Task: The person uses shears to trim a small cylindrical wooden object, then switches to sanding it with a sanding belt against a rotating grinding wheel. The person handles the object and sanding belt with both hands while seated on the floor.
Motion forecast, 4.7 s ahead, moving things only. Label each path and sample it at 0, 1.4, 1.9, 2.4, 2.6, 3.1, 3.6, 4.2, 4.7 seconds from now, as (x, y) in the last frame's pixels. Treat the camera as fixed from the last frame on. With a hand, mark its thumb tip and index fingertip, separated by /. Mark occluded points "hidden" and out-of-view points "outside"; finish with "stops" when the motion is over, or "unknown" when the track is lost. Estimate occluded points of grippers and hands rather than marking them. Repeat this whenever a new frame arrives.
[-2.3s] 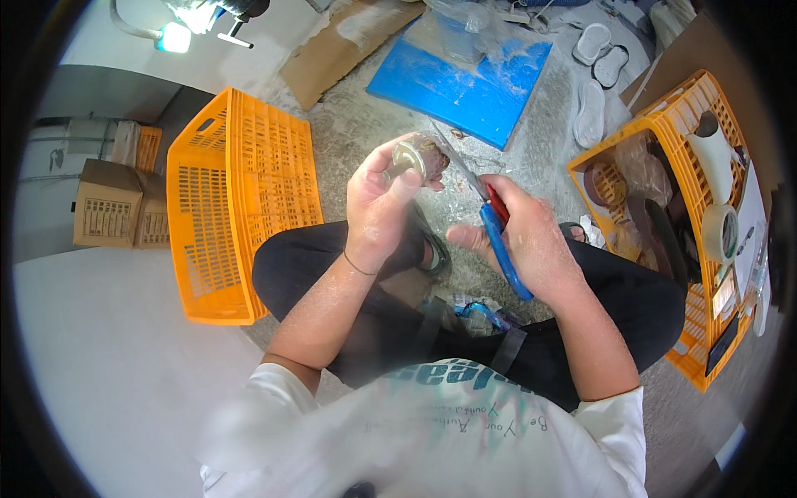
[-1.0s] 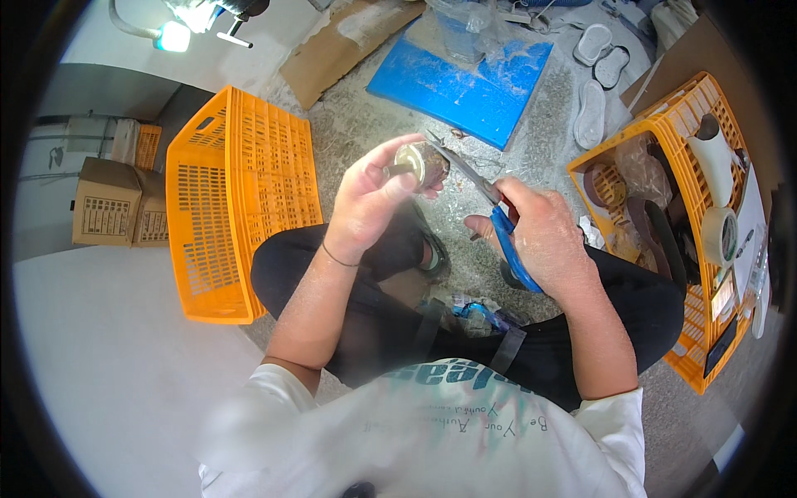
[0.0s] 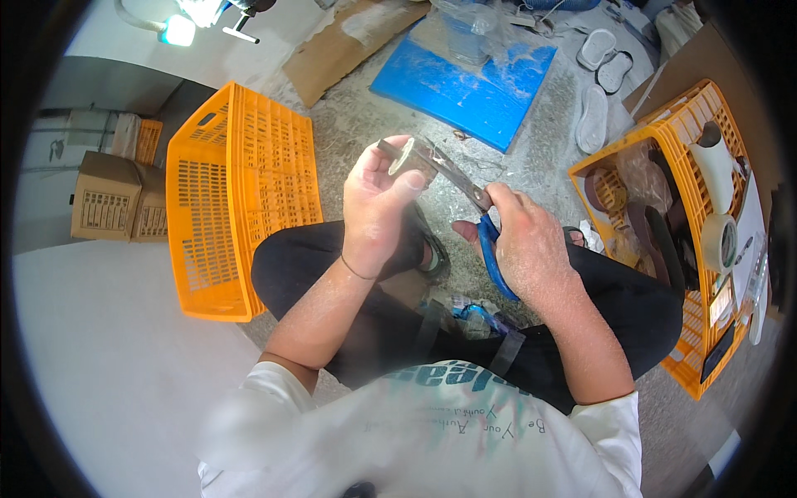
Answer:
red and blue handled shears: (486, 214) (502, 207) (503, 193) (502, 189) stops
small cylindrical sanding drum: (412, 161) (367, 139) (375, 127) (385, 82) (359, 78) (309, 23) (292, 17) (287, 26) (285, 24)
left hand: (417, 171)/(406, 139) (348, 140)/(392, 117) (396, 154)/(361, 91) (401, 108)/(382, 74) (370, 94)/(349, 69) (277, 80)/(274, 72) (275, 80)/(279, 74) (239, 48)/(239, 41) (222, 50)/(230, 48)
right hand: (461, 227)/(491, 202) (476, 215)/(493, 188) (500, 194)/(514, 182) (441, 134)/(440, 131) (394, 69)/(368, 74) (338, 7)/(314, 18) (326, 1)/(292, 14) (310, 26)/(290, 18) (310, 19)/(286, 19)

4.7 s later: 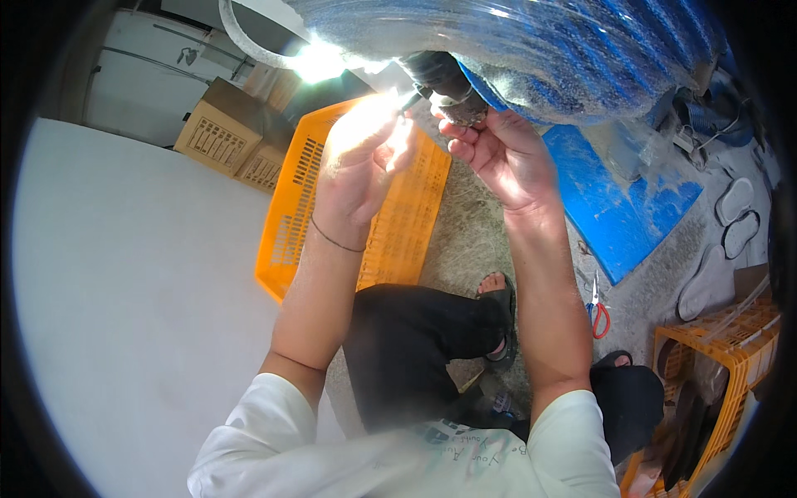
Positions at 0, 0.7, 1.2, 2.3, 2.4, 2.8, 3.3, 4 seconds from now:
T-shaped metal chuck key: (406, 106) (413, 103) (419, 125) (411, 110) (413, 110) (407, 111) (409, 107) (419, 108)
left hand: (380, 107)/(391, 102) (363, 99)/(405, 108) (406, 103)/(412, 102) (423, 101)/(421, 96) (423, 102)/(420, 94) (413, 95)/(415, 93) (406, 91)/(423, 93) (410, 82)/(429, 90)
right hand: (493, 106)/(464, 89) (492, 104)/(461, 92) (496, 106)/(461, 98) (493, 102)/(466, 94) (493, 103)/(466, 96) (484, 89)/(462, 95) (602, 150)/(588, 160) (682, 365)/(674, 362)

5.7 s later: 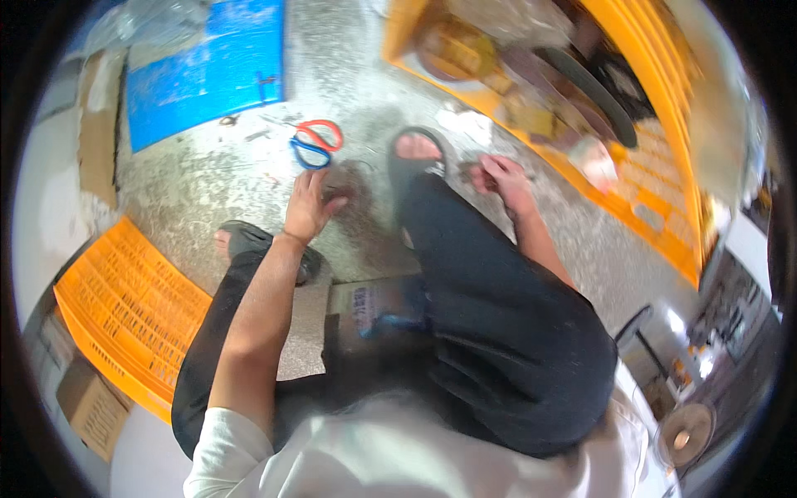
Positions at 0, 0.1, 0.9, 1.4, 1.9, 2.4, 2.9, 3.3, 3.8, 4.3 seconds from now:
small reddish sandpaper scrap: (340, 194) (340, 196) (314, 209) (324, 204) (328, 207) (332, 196) (326, 196) (332, 197) (332, 199) (328, 193)
left hand: (340, 195)/(328, 169) (336, 214)/(330, 194) (308, 192)/(305, 194) (322, 198)/(314, 181) (327, 199)/(330, 202) (327, 188)/(327, 194) (325, 187)/(324, 193) (329, 188)/(330, 190) (329, 189)/(331, 189) (325, 182)/(328, 186)
right hand: (489, 158)/(481, 159) (491, 165)/(482, 164) (571, 133)/(580, 121) (522, 115)/(525, 115) (569, 95)/(553, 100) (594, 92)/(585, 107) (535, 44)/(534, 33) (483, 96)/(478, 80) (445, 74)/(431, 50) (502, 29)/(508, 4)

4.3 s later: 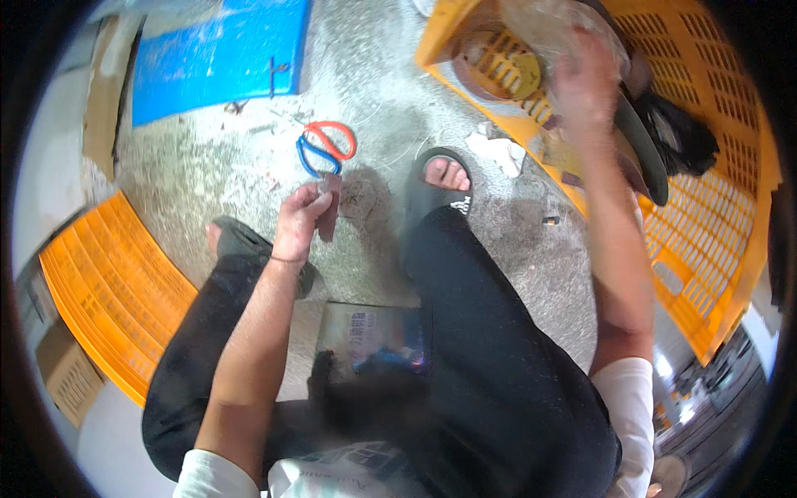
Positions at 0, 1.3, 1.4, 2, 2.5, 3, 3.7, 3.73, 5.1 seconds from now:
small reddish sandpaper scrap: (329, 207) (307, 199) (307, 198) (303, 204) (311, 203) (305, 205) stops
notched dark sandpaper sheet: hidden hidden hidden (629, 69) (666, 98) (661, 112) (659, 94) (660, 93) (531, 87)
left hand: (328, 195)/(331, 198) (303, 185)/(305, 191) (304, 185)/(306, 190) (299, 191)/(304, 194) (306, 189)/(310, 194) (300, 192)/(305, 195) (300, 195)/(303, 200) stops
right hand: (554, 51)/(565, 25) (576, 24)/(581, 12) (581, 19)/(588, 8) (624, 70)/(642, 71) (674, 130)/(693, 123) (669, 144)/(689, 133) (680, 144)/(697, 126) (682, 143)/(700, 126) (611, 118)/(607, 95)

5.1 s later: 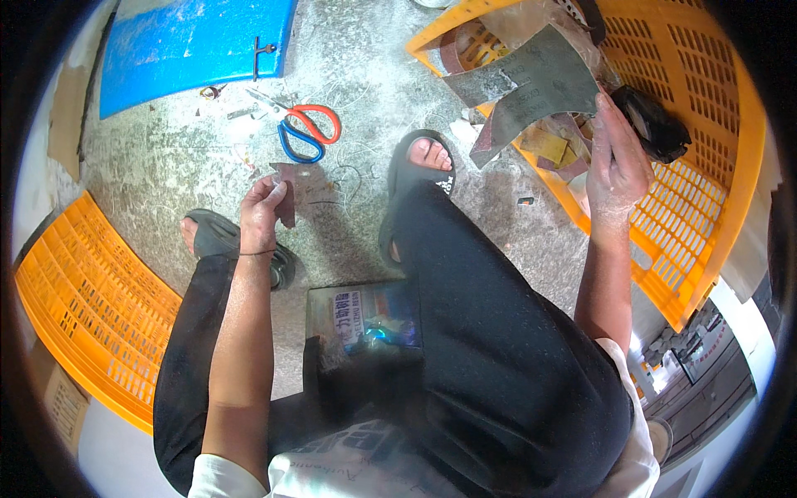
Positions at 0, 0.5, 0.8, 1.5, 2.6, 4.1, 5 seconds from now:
small reddish sandpaper scrap: (285, 195) (284, 196) (286, 197) (287, 200) (338, 180) (350, 203) (195, 211)
notched dark sandpaper sheet: (533, 85) (538, 85) (592, 72) (595, 18) (595, 18) (595, 18) hidden
curled yellow-backed sandpaper strip: (471, 47) (471, 47) (471, 47) (500, 72) (367, 144) (380, 158) (491, 141)
left hand: (280, 182)/(284, 190) (279, 183)/(286, 185) (280, 183)/(285, 188) (284, 186)/(288, 190) (333, 156)/(327, 139) (341, 180)/(344, 160) (194, 203)/(217, 193)
right hand: (600, 116)/(599, 97) (596, 111)/(593, 89) (633, 97)/(638, 80) (491, 126)/(501, 105) (448, 173)/(441, 156) (467, 147)/(479, 130) (517, 104)/(505, 89)

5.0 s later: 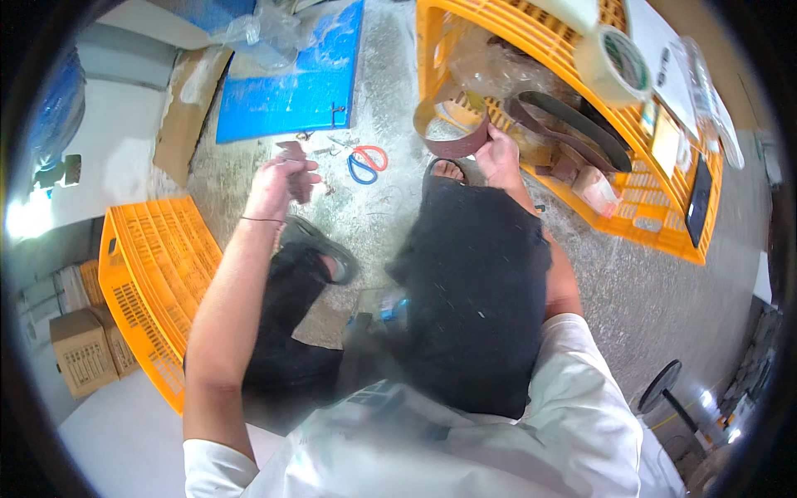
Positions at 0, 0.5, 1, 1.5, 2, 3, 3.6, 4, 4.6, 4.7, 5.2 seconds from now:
small reddish sandpaper scrap: (296, 168) (287, 142) (310, 172) (307, 197) (310, 199) (312, 203) (311, 201) (310, 202) (308, 203) (308, 203) (308, 196)
curled yellow-backed sandpaper strip: (451, 124) (471, 105) stops
long gray-backed sanding belt: (567, 127) (567, 127) (568, 124) (591, 125) (463, 155) (449, 161) (479, 140) (596, 130) (579, 126) (580, 130) (561, 136)
left hand: (297, 162)/(310, 163) (287, 142)/(296, 140) (310, 176)/(317, 173) (305, 205)/(310, 198) (310, 207)/(316, 204) (312, 211)/(320, 204) (309, 210)/(316, 206) (308, 211)/(314, 207) (307, 213)/(314, 210) (308, 213)/(315, 211) (306, 207)/(313, 205)
right hand: (490, 120)/(481, 114) (497, 107)/(486, 106) (547, 154)/(561, 137) (572, 134)/(581, 137) (482, 213)/(495, 210) (465, 220)/(477, 213) (489, 193)/(502, 192) (592, 147)/(601, 153) (571, 135)/(586, 131) (555, 141)/(570, 132) (518, 138)/(508, 113)

